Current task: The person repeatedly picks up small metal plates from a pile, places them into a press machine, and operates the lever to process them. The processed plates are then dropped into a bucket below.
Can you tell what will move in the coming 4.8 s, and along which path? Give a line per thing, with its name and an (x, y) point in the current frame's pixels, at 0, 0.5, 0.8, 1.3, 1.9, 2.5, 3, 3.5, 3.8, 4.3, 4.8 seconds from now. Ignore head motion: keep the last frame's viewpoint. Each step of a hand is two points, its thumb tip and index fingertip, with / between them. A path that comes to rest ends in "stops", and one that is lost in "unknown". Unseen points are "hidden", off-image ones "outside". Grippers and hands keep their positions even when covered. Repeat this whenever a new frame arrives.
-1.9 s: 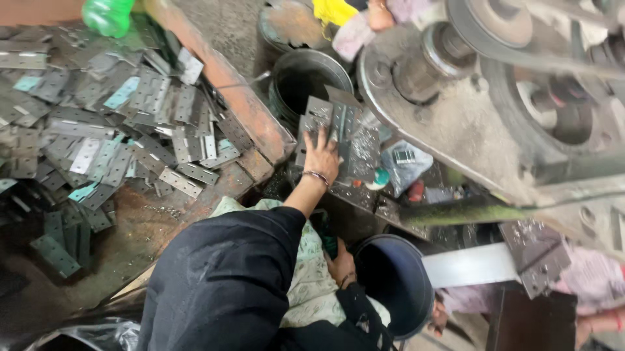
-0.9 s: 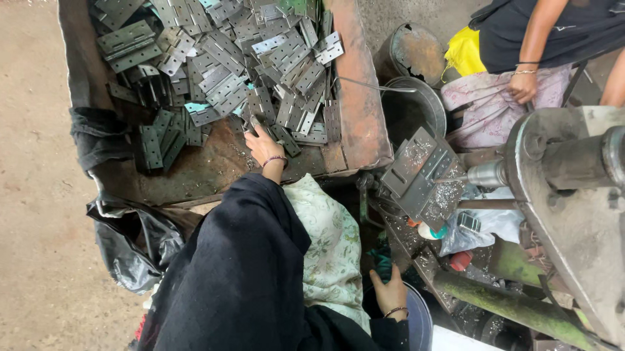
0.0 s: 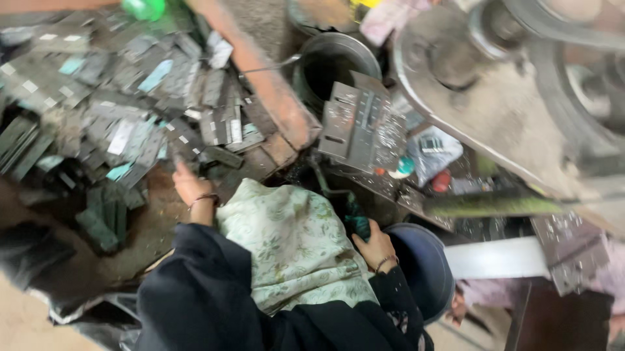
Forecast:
steel hinge plate: (186, 166) (343, 135) (360, 133) (359, 118) (352, 116) (348, 93) (347, 91) (350, 87) (345, 87) (343, 90) (361, 129)
machine lever with green grip: (358, 222) (377, 228) (377, 227) (361, 226) (391, 226) (420, 234) stops
left hand: (204, 179)/(183, 161) (344, 153)/(351, 137) (350, 173)/(360, 162) (350, 156)/(345, 148) (346, 150)/(341, 137) (321, 129)/(331, 114) (318, 126)/(328, 112) (319, 127)/(329, 112) (316, 127)/(327, 109) (315, 133)/(323, 116) (351, 160)/(349, 146)
right hand: (354, 236)/(367, 220) (353, 233)/(366, 218) (351, 232)/(366, 216) (344, 233)/(359, 217) (371, 235)/(368, 227) (388, 279)/(395, 251) (383, 341)/(382, 325) (400, 327)/(407, 327) (377, 325)/(383, 308) (391, 349)/(395, 339) (428, 315)/(433, 308)

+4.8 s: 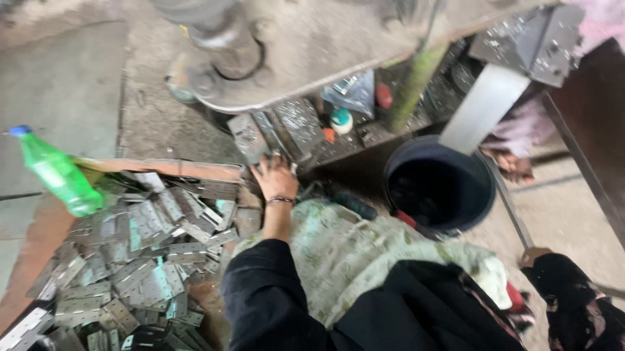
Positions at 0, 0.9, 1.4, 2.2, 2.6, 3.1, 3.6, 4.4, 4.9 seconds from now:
steel hinge plate: (276, 138) (279, 133) (279, 129) (275, 124) (288, 129) (282, 121) (287, 136) (321, 153) (294, 142)
machine lever with green grip: (353, 204) (329, 206) (330, 211) (328, 215) (331, 215) (330, 213) (321, 210) hidden hidden
left hand: (293, 166)/(283, 157) (295, 163)/(291, 159) (296, 160)/(292, 159) (293, 155)/(291, 151) (294, 149)/(290, 145) (292, 142)/(285, 134) (304, 163)/(296, 159) (298, 156)/(297, 146) (300, 156)/(290, 148)
right hand: (476, 229)/(478, 218) (349, 219)/(351, 195) (348, 219)/(350, 195) (350, 218)/(353, 191) (351, 223)/(354, 198) (353, 220)/(357, 196) (348, 210)/(350, 186) (336, 158)/(336, 145) (316, 170)/(300, 148)

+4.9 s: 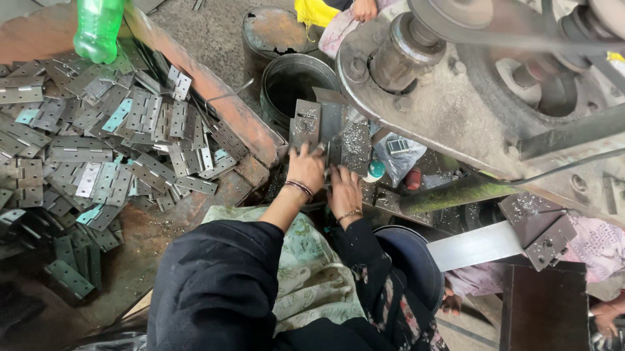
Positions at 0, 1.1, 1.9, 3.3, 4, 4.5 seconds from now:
steel hinge plate: (330, 156) (328, 139) (329, 126) hidden hidden hidden
steel hinge plate: hidden hidden hidden (122, 184) (129, 195) (295, 153)
machine lever with green grip: hidden (332, 241) (334, 236) (348, 229) (349, 229) (339, 232)
left hand: (327, 172)/(322, 158) (326, 162)/(323, 156) (328, 158)/(323, 145) (142, 190)/(119, 179) (140, 210)/(128, 198) (278, 157)/(275, 141)
right hand: (331, 192)/(332, 165) (330, 250)/(344, 228) (330, 243)/(345, 223) (345, 243)/(357, 225) (347, 243)/(356, 224) (336, 243)/(347, 224)

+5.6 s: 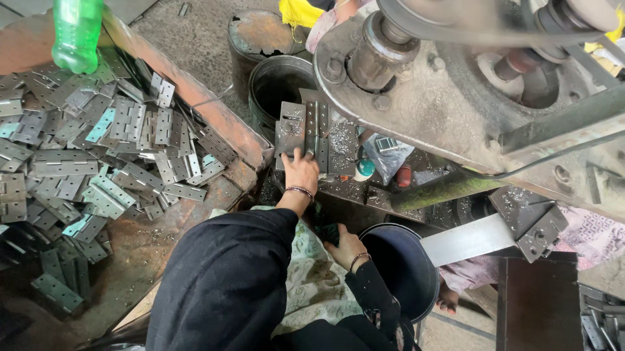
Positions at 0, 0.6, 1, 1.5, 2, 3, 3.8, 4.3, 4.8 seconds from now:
steel hinge plate: (316, 129) (319, 128) (319, 122) (320, 134) (323, 133) (322, 129) (326, 175) (357, 168) (323, 160)
machine lever with green grip: (328, 233) (322, 240) (331, 237) (325, 237) (327, 247) (329, 241) (333, 232) hidden hidden
left hand: (311, 172)/(310, 167) (315, 169)/(312, 165) (318, 165)/(315, 163) (318, 161)/(314, 157) (317, 159)/(315, 154) (315, 158)/(313, 146) (318, 183)/(320, 172) (327, 171)/(325, 156) (324, 185)/(320, 175)
right hand: (326, 245)/(340, 226) (317, 248)/(332, 231) (329, 250)/(342, 228) (321, 249)/(335, 230) (323, 256)/(338, 238) (324, 250)/(337, 232) (331, 236)/(344, 225) (370, 184)/(377, 178) (331, 196)/(331, 179)

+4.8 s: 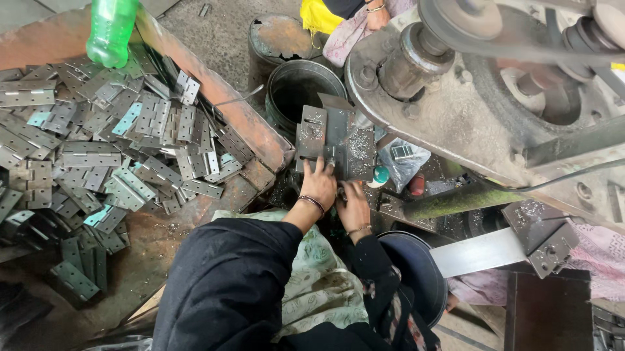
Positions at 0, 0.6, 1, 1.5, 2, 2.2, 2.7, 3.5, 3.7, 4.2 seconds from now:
steel hinge plate: (334, 161) (332, 151) (332, 150) (334, 141) (336, 135) (335, 132) (334, 130) hidden hidden hidden
steel hinge plate: (128, 188) (128, 188) (128, 188) (128, 188) (128, 188) (128, 188) (128, 188) (116, 196) (123, 195) (178, 168)
machine lever with green grip: hidden (331, 242) (337, 238) (339, 238) (339, 241) (333, 243) (334, 243) (350, 234) (349, 232) (339, 230)
left hand: (333, 186)/(329, 176) (332, 173)/(326, 167) (332, 177)/(329, 172) (331, 170)/(328, 166) (331, 161)/(327, 158) (330, 156)/(326, 153) (331, 162)/(328, 151) (162, 185)/(134, 189) (130, 196)/(112, 215) (190, 178)/(171, 162)
right hand: (339, 198)/(341, 180) (325, 249)/(340, 236) (334, 246)/(349, 231) (336, 248)/(350, 232) (336, 243)/(350, 232) (332, 246)/(344, 235) (333, 244)/(344, 235) (347, 237)/(355, 229) (349, 239)/(358, 231) (338, 236)/(347, 229)

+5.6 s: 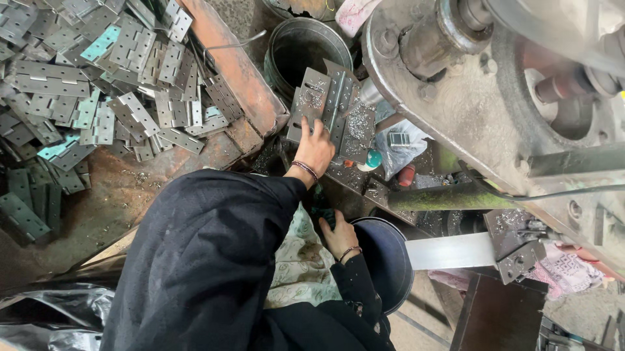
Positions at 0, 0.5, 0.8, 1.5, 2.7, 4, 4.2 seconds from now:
steel hinge plate: (337, 100) (339, 100) (339, 95) (337, 106) (309, 152) (335, 123) (336, 119)
left hand: (327, 151)/(324, 144) (330, 148)/(326, 141) (331, 142)/(327, 138) (332, 136)/(330, 124) (320, 170)/(321, 156) (330, 151)/(327, 145) (330, 151)/(327, 143)

